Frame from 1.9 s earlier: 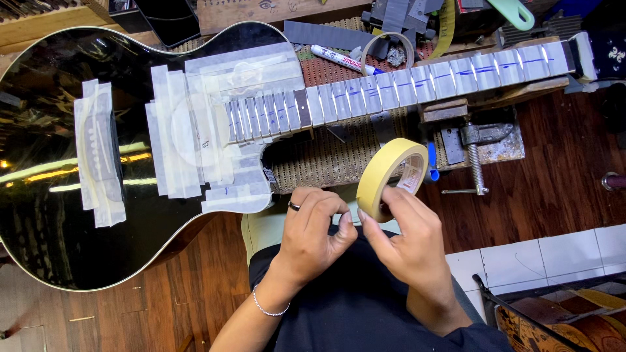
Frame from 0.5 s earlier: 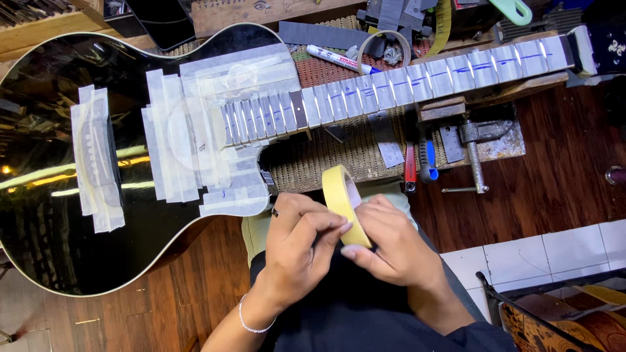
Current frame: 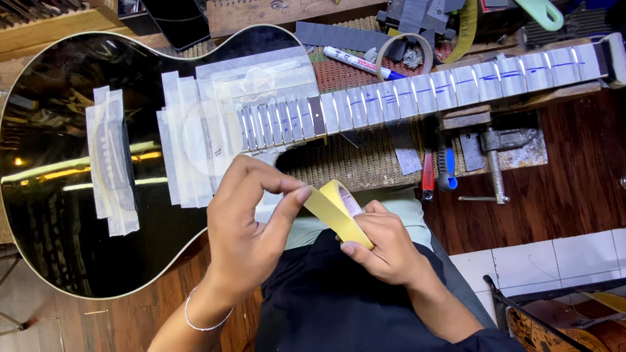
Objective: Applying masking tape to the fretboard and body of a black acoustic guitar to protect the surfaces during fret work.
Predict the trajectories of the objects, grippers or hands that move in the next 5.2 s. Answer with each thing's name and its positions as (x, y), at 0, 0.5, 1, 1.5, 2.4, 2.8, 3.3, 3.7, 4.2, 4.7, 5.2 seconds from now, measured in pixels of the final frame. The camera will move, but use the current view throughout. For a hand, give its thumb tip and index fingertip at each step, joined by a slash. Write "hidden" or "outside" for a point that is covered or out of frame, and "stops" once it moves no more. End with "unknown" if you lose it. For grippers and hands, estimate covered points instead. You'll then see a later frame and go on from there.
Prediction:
yellow masking tape roll: (345, 213) (331, 214) (336, 198) stops
wide strip of yellow masking tape: (324, 205) (307, 141) (317, 118) (316, 117) (316, 121) (316, 120) (317, 118) (317, 118) (314, 111) (317, 116) (317, 118)
left hand: (302, 188)/(295, 188) (304, 105)/(295, 113) (318, 84)/(308, 91) (319, 85)/(308, 93) (321, 88)/(309, 93) (323, 87)/(312, 91) (321, 81)/(311, 89) (322, 84)/(307, 91) (317, 76)/(304, 88) (323, 83)/(308, 93) (323, 83)/(309, 95)
right hand: (344, 247)/(361, 248) (318, 245)/(327, 249) (324, 211)/(327, 229) (321, 215)/(325, 234) (322, 212)/(326, 231) (322, 213)/(326, 234) (324, 209)/(327, 227) (325, 208)/(328, 225) (323, 213)/(327, 233) stops

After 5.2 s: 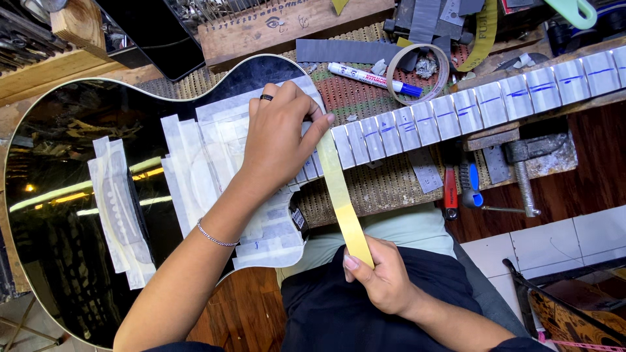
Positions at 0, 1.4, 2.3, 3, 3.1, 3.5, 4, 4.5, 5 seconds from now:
left hand: (332, 116)/(317, 129) (329, 114)/(313, 124) (333, 117)/(318, 127) (333, 120)/(322, 125) (334, 120)/(322, 126) (334, 119)/(319, 123) (330, 117)/(318, 120) (326, 133)/(324, 130) (329, 179)/(337, 170)
right hand: (346, 256)/(349, 272) (350, 261)/(352, 280) (351, 261)/(351, 280) (350, 260)/(352, 277) (349, 260)/(351, 277) (351, 258)/(352, 275) (346, 251)/(348, 267) (354, 254)/(343, 259) (354, 255)/(344, 259)

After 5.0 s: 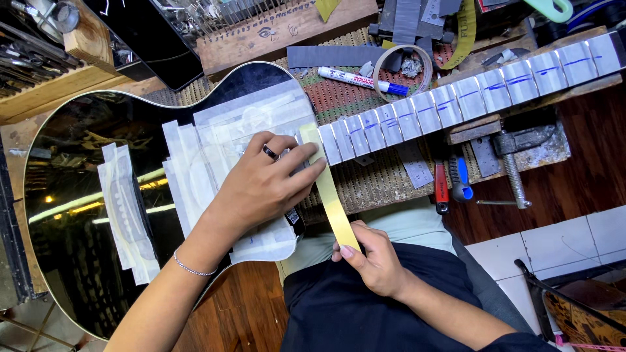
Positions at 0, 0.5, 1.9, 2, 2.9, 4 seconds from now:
yellow masking tape roll: (342, 231) (347, 231) (341, 244) (340, 244) (338, 244) (335, 263)
small metal blade: (365, 160) (365, 160) (365, 171) (365, 171) (318, 180) (375, 174)
left hand: (314, 174)/(320, 165) (323, 205)/(333, 190) (324, 229)/(344, 213) (321, 229)/(343, 212) (325, 232)/(345, 214) (307, 225)/(337, 223)
right hand: (341, 247)/(335, 252) (348, 245)/(337, 253) (370, 171)/(388, 176) (372, 176)/(377, 175) (329, 174)/(322, 180) (373, 180)/(370, 174)

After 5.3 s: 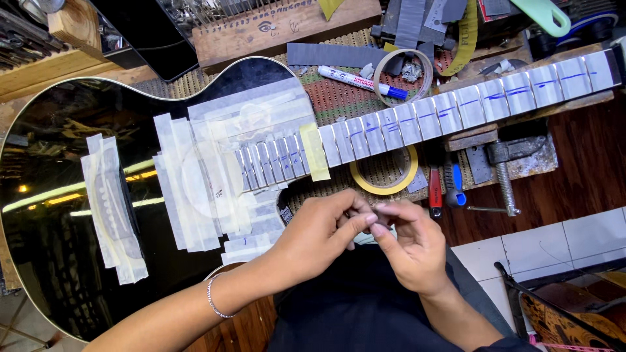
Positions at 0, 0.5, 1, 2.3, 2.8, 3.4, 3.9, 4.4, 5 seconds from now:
small metal blade: (375, 214) (285, 80) (276, 71) (278, 72) (336, 141) (316, 186) (310, 176) (314, 175) (319, 181)
left hand: (373, 216)/(368, 225) (272, 71)/(276, 87) (260, 60)/(269, 76) (261, 61)/(270, 78) (323, 126)/(323, 128) (316, 131)/(315, 117) (322, 153)/(315, 147) (321, 155)/(315, 150) (320, 160)/(330, 114)
right hand: (377, 227)/(383, 205) (328, 161)/(337, 96) (316, 153)/(320, 75) (318, 183)/(298, 94) (330, 149)/(331, 138) (330, 188)/(322, 191) (322, 177)/(315, 182) (323, 177)/(317, 187) (328, 177)/(325, 189)

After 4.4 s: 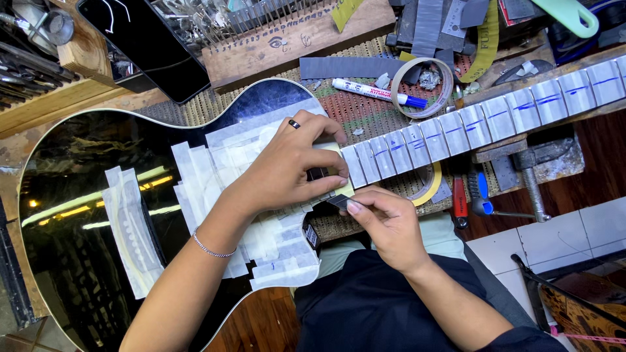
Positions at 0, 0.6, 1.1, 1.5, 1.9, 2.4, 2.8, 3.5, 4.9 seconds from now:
small metal blade: (339, 201) (343, 206) (350, 212) (371, 222) (365, 165) (345, 162) (344, 161) (356, 93) (371, 124)
left hand: (346, 181)/(339, 177) (345, 186)/(353, 139) (342, 190)/(347, 152) (344, 191)/(348, 150) (320, 143)/(343, 144) (320, 140)/(338, 140) (321, 141)/(336, 141) (308, 130)/(323, 96) (308, 129)/(325, 102)
right hand: (349, 204)/(343, 213) (353, 202)/(350, 213) (360, 206)/(354, 221) (382, 218)/(375, 232) (367, 174)/(363, 160) (351, 165)/(344, 150) (351, 167)/(342, 152) (339, 170)/(351, 97) (353, 174)/(359, 117)

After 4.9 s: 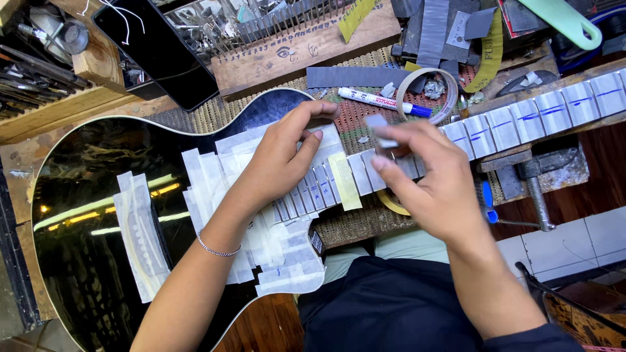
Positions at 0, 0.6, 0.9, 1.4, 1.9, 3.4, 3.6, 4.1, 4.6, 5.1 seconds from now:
small metal blade: (380, 130) (350, 164) (349, 165) (351, 174) (351, 168) (363, 203) (362, 226) (388, 222) (363, 215) (361, 216)
left hand: (318, 134)/(335, 109) (316, 131)/(336, 112) (316, 131)/(336, 112) (317, 130)/(337, 111) (317, 130)/(337, 113) (318, 132)/(337, 113) (328, 143)/(342, 114) (351, 189)/(335, 188) (278, 94)/(283, 86) (331, 144)/(335, 141)
right hand: (363, 179)/(368, 123) (358, 172)/(351, 157) (358, 174)/(349, 160) (359, 182)/(349, 173) (354, 174)/(346, 164) (370, 213)/(363, 198) (373, 237)/(361, 223) (399, 231)/(387, 216) (374, 226)/(363, 212) (366, 226)/(367, 209)

